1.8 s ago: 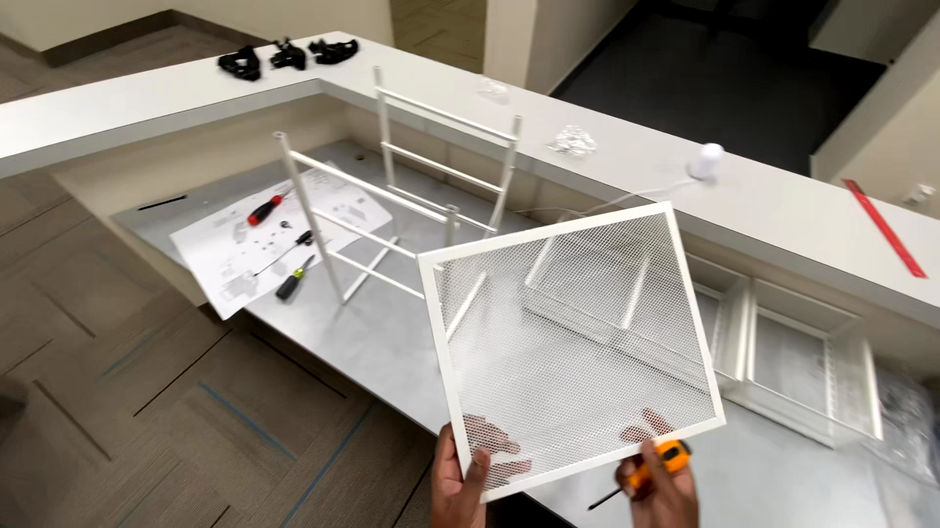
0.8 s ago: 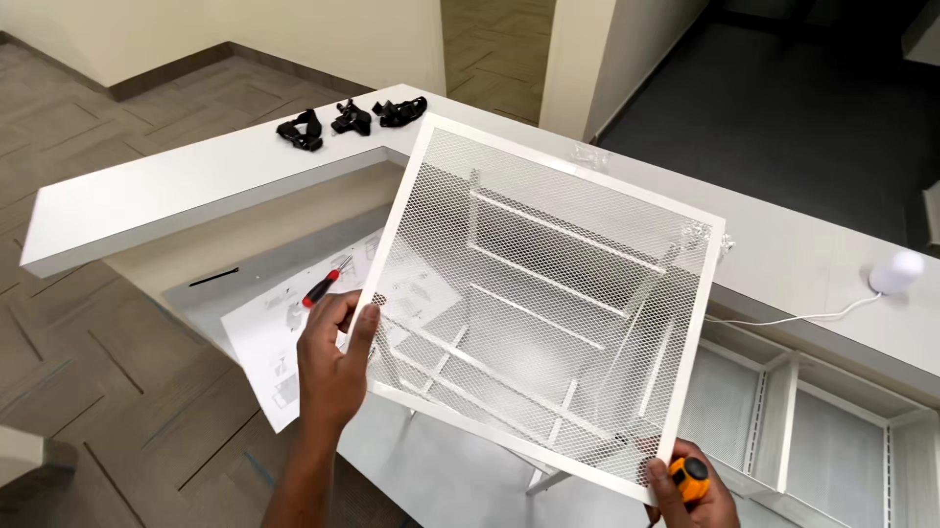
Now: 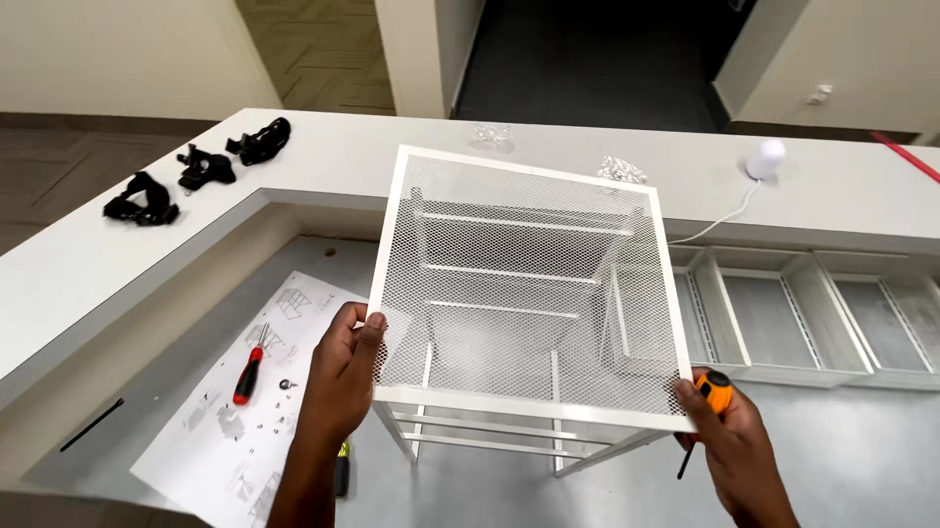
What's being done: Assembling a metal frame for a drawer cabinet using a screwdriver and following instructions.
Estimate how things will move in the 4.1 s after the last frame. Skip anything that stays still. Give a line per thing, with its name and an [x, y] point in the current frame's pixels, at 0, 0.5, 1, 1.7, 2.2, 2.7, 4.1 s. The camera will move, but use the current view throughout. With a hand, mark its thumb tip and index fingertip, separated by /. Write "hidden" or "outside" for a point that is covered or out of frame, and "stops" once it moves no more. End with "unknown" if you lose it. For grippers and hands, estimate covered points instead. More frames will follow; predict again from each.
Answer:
white mesh top panel: [529, 286] [517, 288] [517, 292] [519, 301] stops
orange-handled screwdriver: [707, 405] [694, 414] [693, 417] [688, 405] [685, 387] [681, 267] [677, 327]
left hand: [377, 315]/[373, 345] [369, 303]/[379, 320] [386, 266]/[398, 259] [416, 181]/[422, 188] [419, 178]/[424, 191] [420, 176]/[428, 189] [418, 181]/[421, 192]
right hand: [681, 384]/[676, 401] [672, 389]/[660, 401] [674, 388]/[669, 400] [670, 379]/[663, 386] [669, 360]/[660, 365] [650, 263]/[657, 248] [640, 310]/[651, 314]

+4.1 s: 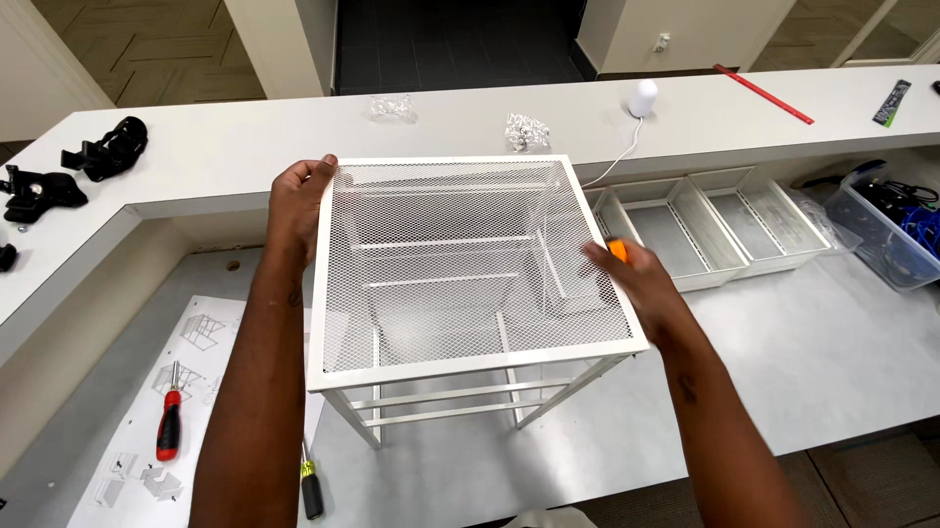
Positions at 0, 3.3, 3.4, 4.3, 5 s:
orange-handled screwdriver: [617, 254] hidden hidden [719, 446] [733, 520]
left hand: [333, 159]/[338, 172] [234, 499]/[221, 496] [238, 501]/[231, 498] [583, 437]/[570, 438] [650, 448]/[631, 449]

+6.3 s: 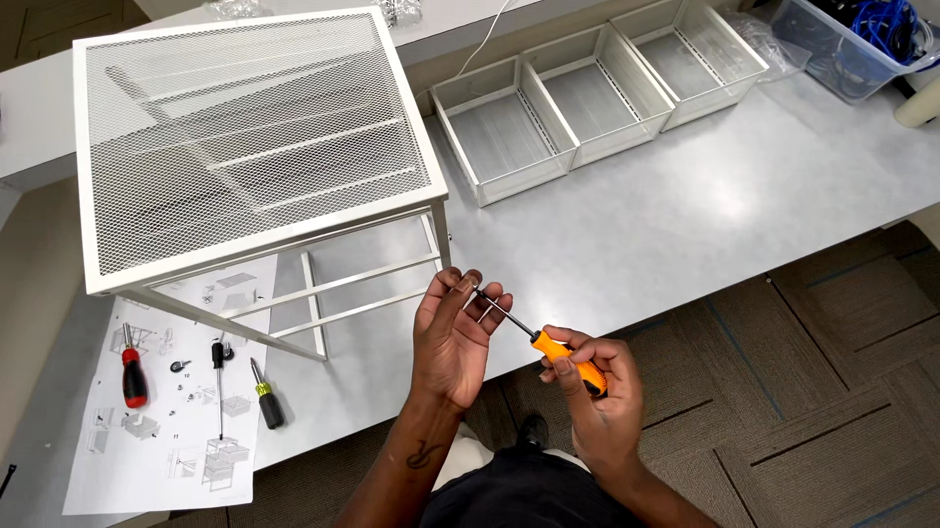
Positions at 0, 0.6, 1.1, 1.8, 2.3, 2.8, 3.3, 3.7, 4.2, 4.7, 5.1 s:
orange-handled screwdriver: [552, 349] [517, 326] [502, 293] [493, 275] [492, 269] [492, 268] [490, 267] [489, 267] [489, 265] stops
small metal screw: [477, 292] [458, 257] [454, 219] [444, 199] [446, 195] [445, 191] [445, 193] [445, 192] [448, 193] [448, 188] [446, 185]
left hand: [470, 285]/[455, 289] [452, 255]/[440, 259] [447, 213]/[433, 215] [436, 198]/[428, 209] [433, 194]/[428, 203] [421, 188]/[440, 202] [414, 181]/[440, 207] [410, 178]/[439, 211] [415, 180]/[428, 207] [424, 178]/[418, 194] [419, 175]/[412, 192]
right hand: [563, 361]/[575, 364] [523, 341]/[521, 323] [505, 304]/[503, 286] [498, 284]/[497, 268] [496, 279]/[494, 264] [497, 277]/[496, 260] [495, 276]/[495, 259] [493, 277]/[493, 260] [488, 277]/[499, 251] [490, 272]/[500, 243] [485, 280]/[497, 242]

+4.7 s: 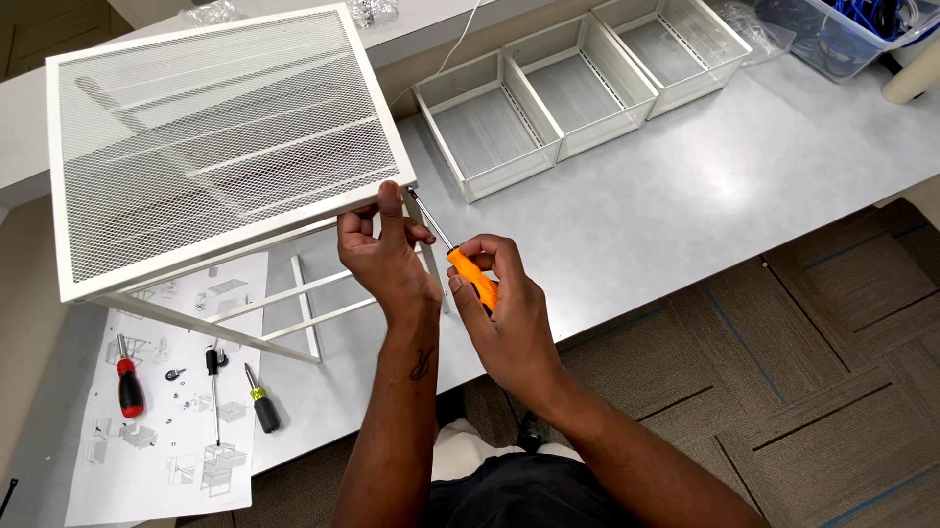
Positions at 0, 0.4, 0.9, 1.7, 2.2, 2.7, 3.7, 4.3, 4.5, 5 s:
white mesh top panel: [220, 142] [221, 141] [215, 141] [212, 145] [214, 144] [205, 140] [182, 137] [172, 139] [174, 141] [165, 139]
orange-handled screwdriver: [461, 263] [458, 262] [463, 254] [462, 260] [462, 259] [458, 260] [439, 263] [448, 245] [426, 264] [424, 263]
small metal screw: [413, 192] [410, 190] [409, 185] [411, 195] [409, 192] [407, 190] [399, 187] [395, 186] [388, 190] [385, 188]
left hand: [390, 183]/[387, 199] [385, 180]/[381, 198] [381, 178]/[380, 193] [386, 186]/[385, 195] [387, 182]/[379, 196] [388, 183]/[381, 197] [381, 187]/[386, 190] [375, 188]/[387, 192] [377, 192]/[389, 187] [369, 191]/[380, 194]
right hand: [459, 275]/[469, 245] [455, 283]/[465, 244] [459, 271]/[468, 240] [461, 273]/[467, 246] [467, 286]/[471, 249] [469, 266]/[469, 257] [437, 277]/[450, 259] [451, 258]/[453, 239] [415, 271]/[438, 260] [424, 276]/[430, 255]

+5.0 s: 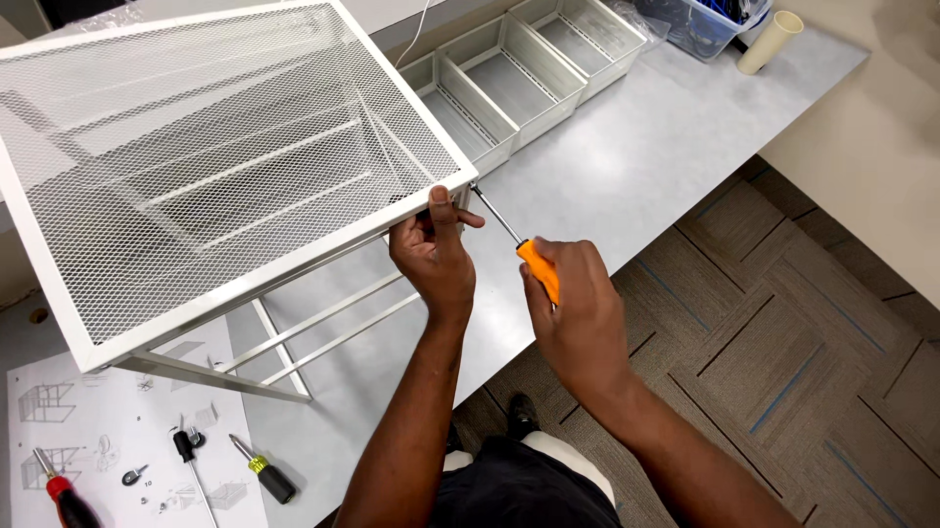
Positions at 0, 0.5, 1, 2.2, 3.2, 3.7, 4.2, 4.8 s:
left hand: [437, 196]/[444, 197] [441, 191]/[452, 202] [440, 192]/[453, 204] [445, 192]/[460, 216] [448, 195]/[462, 225] stops
right hand: [531, 268]/[538, 245] [515, 269]/[514, 262] [526, 260]/[509, 264] [530, 274]/[551, 257] [532, 266]/[517, 266] [536, 251]/[523, 263] [525, 254]/[504, 263] [525, 259]/[524, 249]

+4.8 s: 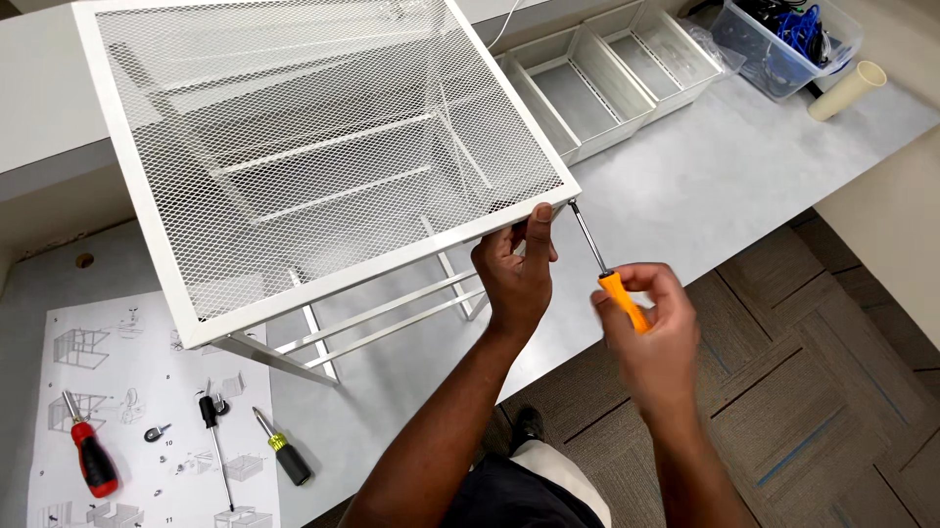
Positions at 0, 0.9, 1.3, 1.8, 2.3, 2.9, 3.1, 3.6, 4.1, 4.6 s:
white mesh top panel: [316, 147] [322, 149] [329, 143] [327, 146] [330, 144] [333, 143] [339, 142] [345, 141] stops
orange-handled screwdriver: [613, 286] [614, 280] [623, 272] [614, 281] [622, 269] [617, 257] [625, 255] [633, 249] [626, 250] [641, 232]
small metal screw: [571, 202] [572, 199] [575, 199] [575, 198] [579, 194] [584, 180] [585, 178] [588, 173] [584, 168] [585, 164]
left hand: [545, 206]/[552, 242] [545, 205]/[551, 241] [546, 201]/[552, 237] [548, 200]/[552, 235] [549, 195]/[553, 229] [556, 187]/[557, 215] [559, 185]/[559, 214] [560, 179]/[560, 211] [558, 176]/[558, 211] [559, 176]/[562, 195]
right hand: [612, 286]/[607, 274] [627, 277]/[603, 270] [640, 267]/[626, 265] [620, 274]/[604, 278] [633, 261]/[620, 256] [629, 247]/[602, 250] [616, 255]/[612, 243] [621, 249]/[630, 226] [622, 243]/[612, 214] [633, 233]/[648, 208]

